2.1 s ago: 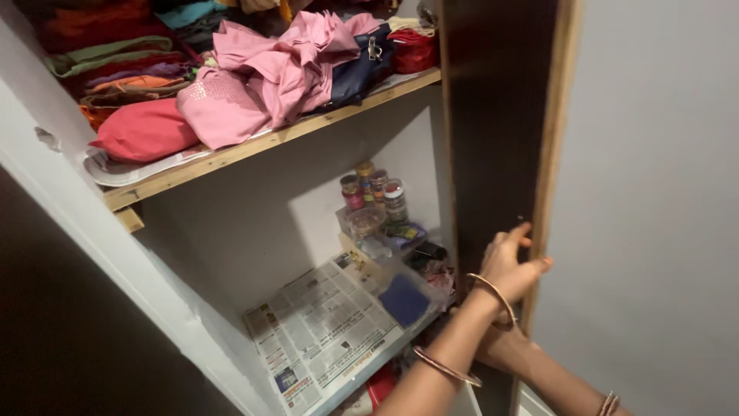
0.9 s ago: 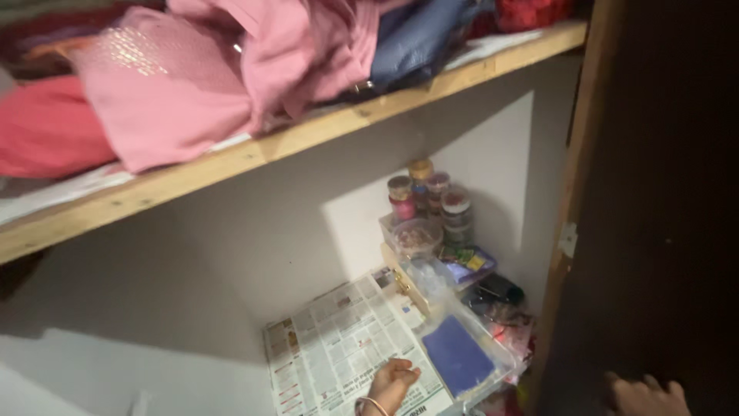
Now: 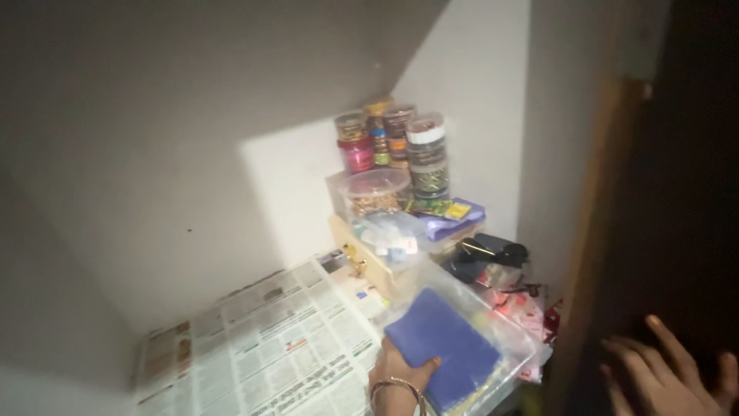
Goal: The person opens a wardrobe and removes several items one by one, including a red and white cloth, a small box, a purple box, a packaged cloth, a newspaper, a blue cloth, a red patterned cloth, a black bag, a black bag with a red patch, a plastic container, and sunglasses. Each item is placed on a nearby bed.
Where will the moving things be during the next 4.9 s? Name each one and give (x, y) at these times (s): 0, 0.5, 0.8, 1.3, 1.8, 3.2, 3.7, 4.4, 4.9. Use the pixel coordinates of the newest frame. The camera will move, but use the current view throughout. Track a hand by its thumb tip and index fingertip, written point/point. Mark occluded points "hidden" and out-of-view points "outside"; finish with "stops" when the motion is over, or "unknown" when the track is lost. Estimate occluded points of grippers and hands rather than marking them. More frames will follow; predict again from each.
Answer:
blue cloth in clear plastic packet: (448, 347) (423, 338) (407, 338) (459, 335) outside hidden hidden hidden hidden
left hand: (435, 362)/(392, 345) (400, 338)/(378, 340) (378, 347)/(368, 344) (426, 341)/(413, 324) outside unknown
right hand: (615, 382)/(622, 354) (569, 345)/(575, 319) (576, 357)/(575, 320) (690, 385)/(694, 344) outside unknown

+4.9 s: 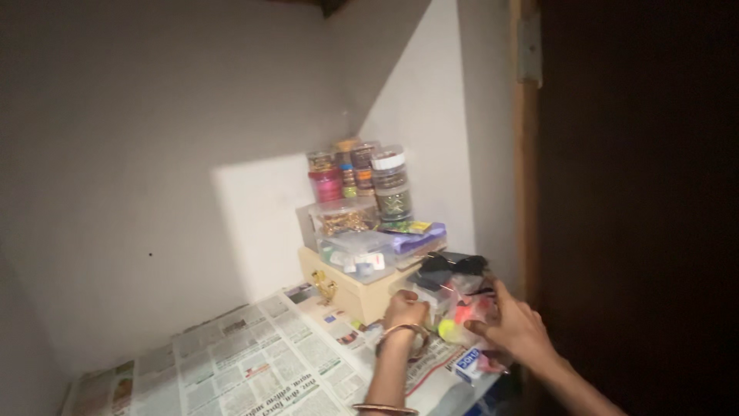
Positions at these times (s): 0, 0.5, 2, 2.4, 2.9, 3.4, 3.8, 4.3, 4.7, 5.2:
black sunglasses with grey pouch: (451, 266) (445, 255) (616, 390) outside hidden hidden hidden hidden hidden hidden
small plastic bag of colourful items: (464, 317) (453, 307) outside outside hidden hidden hidden hidden hidden hidden
left hand: (424, 301)/(412, 295) (435, 269)/(410, 259) (498, 359)/(493, 360) outside outside unknown
right hand: (470, 326)/(489, 281) (448, 314)/(464, 268) (621, 410)/(609, 394) outside unknown

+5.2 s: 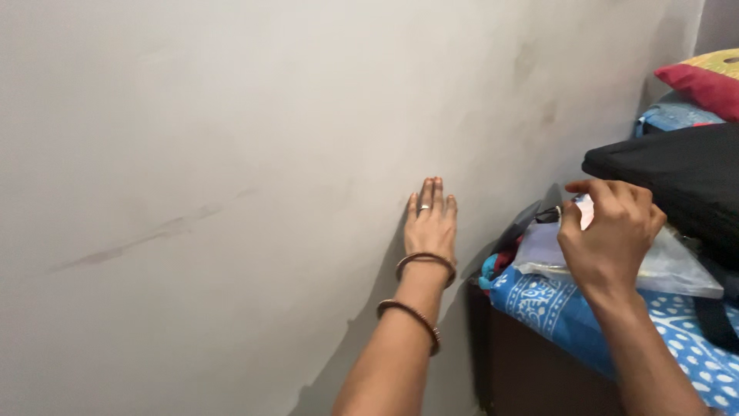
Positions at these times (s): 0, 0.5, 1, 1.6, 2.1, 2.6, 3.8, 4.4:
left hand: (443, 248)/(449, 195) (414, 275)/(410, 253) (189, 359)/(199, 353) unknown
right hand: (564, 206)/(567, 197) (461, 232)/(459, 221) (227, 328)/(221, 320) unknown

